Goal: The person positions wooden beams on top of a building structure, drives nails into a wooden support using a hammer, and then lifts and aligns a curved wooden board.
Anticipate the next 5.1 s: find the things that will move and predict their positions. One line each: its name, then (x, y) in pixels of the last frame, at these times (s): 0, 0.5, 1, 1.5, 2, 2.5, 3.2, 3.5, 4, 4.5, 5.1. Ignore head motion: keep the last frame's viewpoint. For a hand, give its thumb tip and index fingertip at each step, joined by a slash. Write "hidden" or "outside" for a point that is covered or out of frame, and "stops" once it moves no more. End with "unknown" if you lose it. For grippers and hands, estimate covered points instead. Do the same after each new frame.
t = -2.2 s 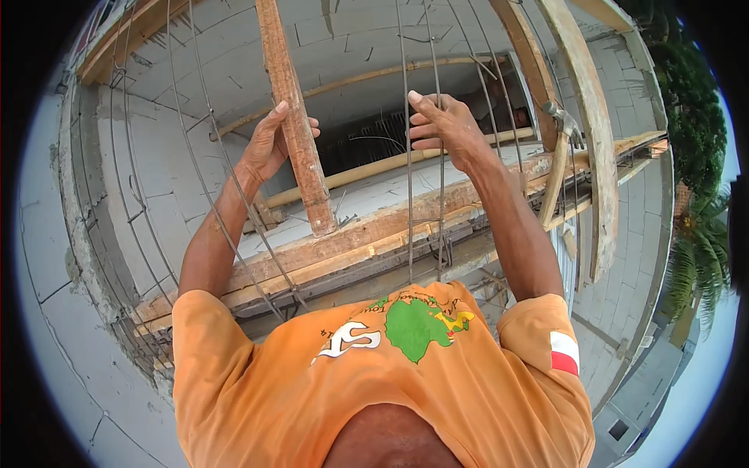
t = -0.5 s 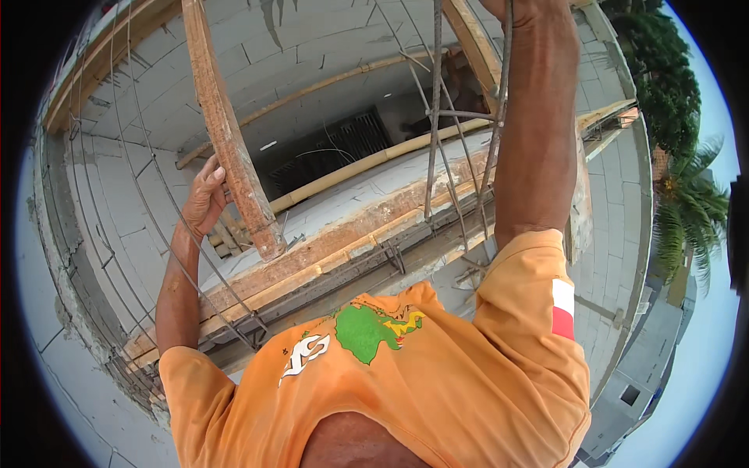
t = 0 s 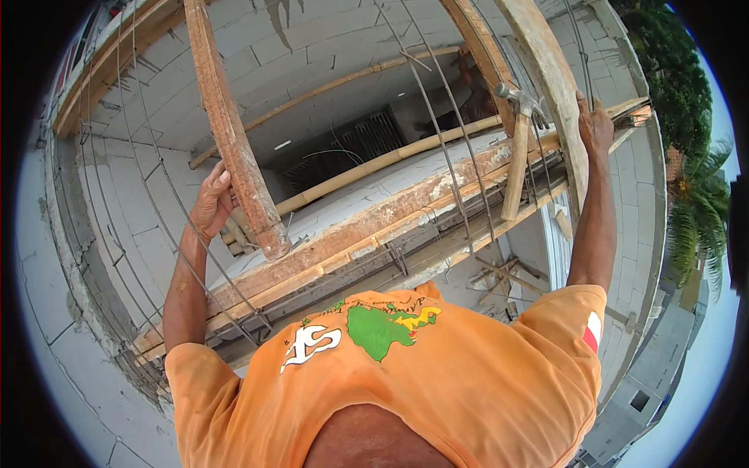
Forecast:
claw hammer with wooden handle: (520, 140) (520, 140) (520, 140) (520, 140) (520, 140) (520, 140) (520, 140) (520, 140) (520, 140) (521, 152) (533, 94)
long pale curved wooden board: (555, 76) (555, 76) (555, 76) (555, 76) outside (525, 9) outside outside (508, 14) outside outside
ladder-shaped steel rebar frame: (584, 64) (491, 16) (508, 2) outside outside outside outside stops
left hand: (227, 170)/(239, 155) (234, 182)/(258, 171) (226, 193)/(255, 182) (234, 183)/(259, 175) (236, 187)/(264, 176) (230, 186)/(258, 177) (209, 179)/(233, 175) (163, 206)/(172, 201) (215, 159)/(186, 160) (256, 142)/(252, 157) (261, 140)/(258, 152)
right hand: (579, 92)/(596, 99) (565, 122)/(578, 115) (554, 114)/(573, 110) (564, 113)/(582, 107) (565, 112)/(584, 106) (574, 108)/(594, 106) (532, 66)/(551, 57) (528, 74)/(551, 62) (530, 94)/(553, 84) (516, 134)/(537, 115) (523, 80)/(542, 58)

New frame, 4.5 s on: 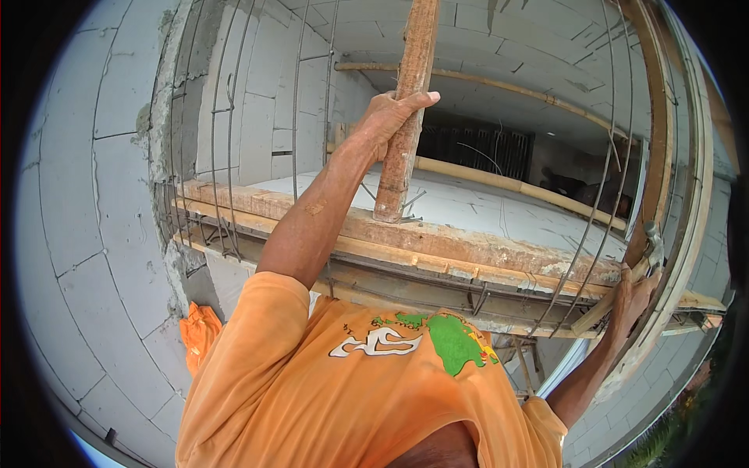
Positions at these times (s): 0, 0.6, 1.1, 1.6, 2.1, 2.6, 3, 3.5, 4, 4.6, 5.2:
claw hammer with wooden handle: (626, 284) (679, 271) (488, 184) (469, 187) (472, 184) (475, 184) (475, 184) (522, 174) (521, 190) (502, 197) (549, 153)
left hand: (436, 101)/(418, 108) (441, 102)/(426, 107) (438, 108)/(426, 111) (436, 110)/(422, 111) (434, 112)/(424, 112) (433, 113)/(423, 113) (434, 112)/(423, 111) (434, 111)/(423, 111) (431, 113)/(420, 113) stops
right hand: (632, 264)/(657, 262) (677, 244)/(699, 236) (475, 187)/(478, 182) (454, 204)/(452, 192) (460, 197)/(464, 191) (463, 198)/(465, 195) (460, 198)/(462, 192) (509, 186)/(514, 171) (508, 204)/(512, 172) (498, 198)/(499, 164) (531, 163)/(537, 137)

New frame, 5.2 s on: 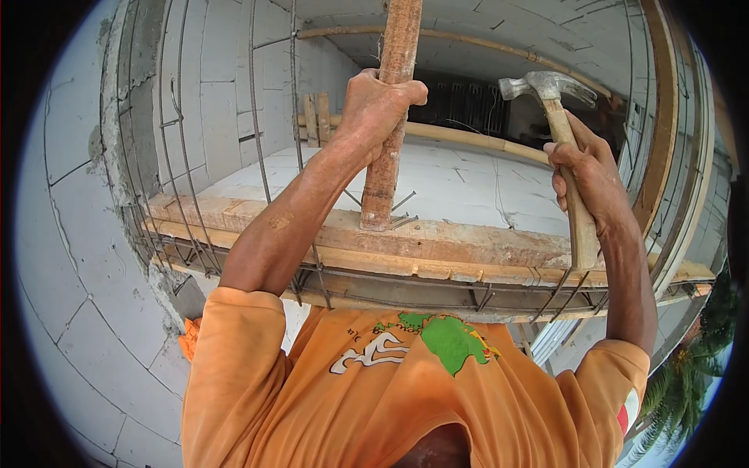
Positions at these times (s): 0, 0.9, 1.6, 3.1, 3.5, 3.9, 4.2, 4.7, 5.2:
claw hammer with wooden handle: (569, 154) (575, 169) (495, 218) (537, 194) (522, 207) (518, 212) (530, 195) (479, 237) (506, 218)
right hand: (546, 161)/(547, 123) (563, 171)/(567, 139) (511, 209)/(505, 173) (529, 198)/(520, 167) (515, 213)/(508, 177) (499, 237)/(494, 198) (532, 189)/(537, 160) (524, 201)/(523, 167) (505, 212)/(496, 178)

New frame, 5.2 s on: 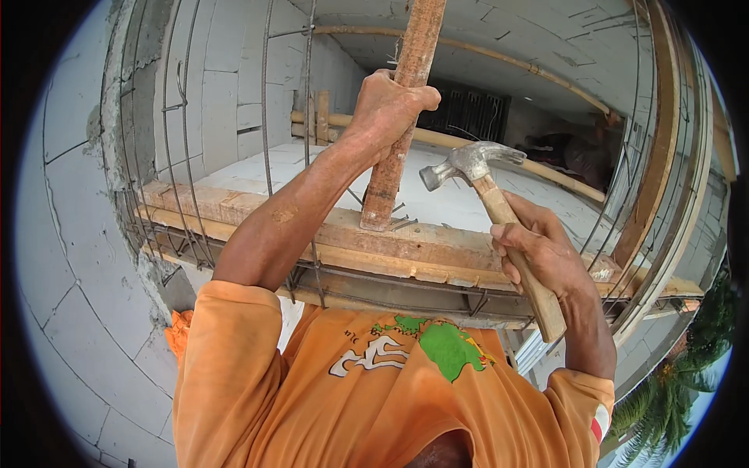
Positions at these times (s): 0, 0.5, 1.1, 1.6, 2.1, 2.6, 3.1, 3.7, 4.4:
claw hammer with wooden handle: (506, 225) (530, 212) (601, 181) (602, 185) (573, 198) (503, 227) (476, 247) (506, 232) (595, 189)
right hand: (505, 219)/(497, 185) (525, 208)/(523, 179) (581, 177)/(586, 156) (569, 184)/(568, 168) (570, 187)/(566, 176) (514, 218)/(507, 206) (509, 215)/(510, 189) (504, 217)/(494, 203) (582, 169)/(572, 165)

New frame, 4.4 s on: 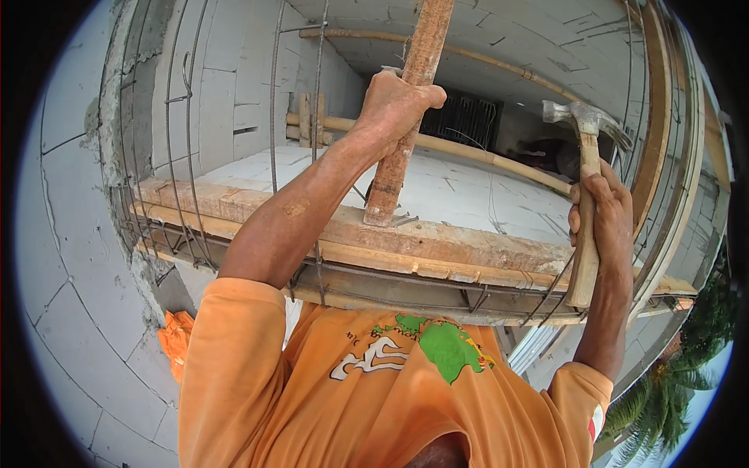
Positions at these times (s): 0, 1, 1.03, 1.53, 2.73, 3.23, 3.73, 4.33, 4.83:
claw hammer with wooden handle: (590, 187) (530, 227) (528, 229) (503, 246) (543, 184) (541, 215) (560, 231) (581, 257) (575, 250)
ladder-shaped steel rebar frame: (300, 29) (300, 29) (300, 29) (300, 29) (336, 19) (327, 21) outside (194, 74) (185, 102)
left hand: (437, 103)/(421, 97) (439, 97)/(400, 73) (441, 94)/(388, 57) (262, 38)/(281, 40) (330, 17)/(369, 3) (315, 20)/(350, 10) (309, 3)/outside (187, 63)/(203, 49) (168, 91)/(181, 77)
right hand: (578, 168)/(568, 166) (518, 223)/(516, 208) (517, 227)/(516, 211) (490, 254)/(497, 223) (515, 196)/(549, 149) (517, 220)/(550, 173) (536, 240)/(567, 203) (562, 261)/(598, 231) (552, 258)/(591, 225)

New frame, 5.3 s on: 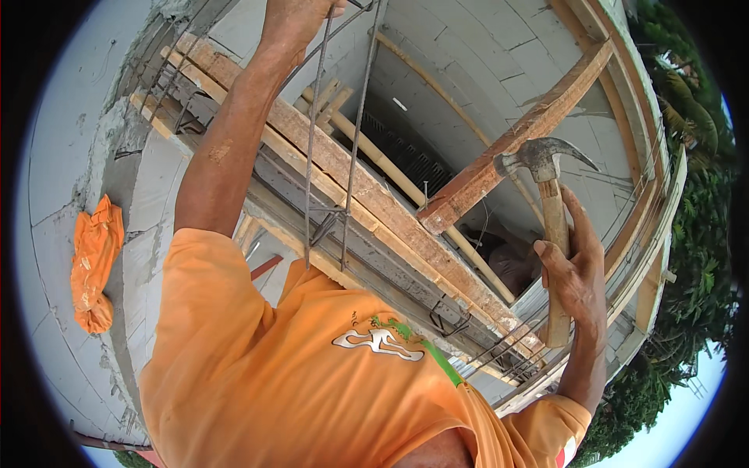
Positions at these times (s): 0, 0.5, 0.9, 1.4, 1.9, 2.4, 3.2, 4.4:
claw hammer with wooden handle: (555, 222) (506, 138) (496, 122) (501, 121) (497, 115) (491, 102) (488, 167) (540, 18)
ladder-shaped steel rebar frame: (356, 12) (360, 54) stops
left hand: outside (343, 88)/(298, 39) (334, 94)/(323, 47) (327, 100)/(325, 56) (322, 91)/(317, 62) (318, 92)/(314, 66) (328, 100)/(325, 72) (320, 101)/(317, 79)
right hand: (546, 243)/(565, 191) (495, 149)/(482, 117) (490, 130)/(477, 105) (499, 128)/(481, 104) (495, 128)/(480, 110) (487, 104)/(477, 80) (502, 158)/(484, 126) (516, 48)/(528, 23)

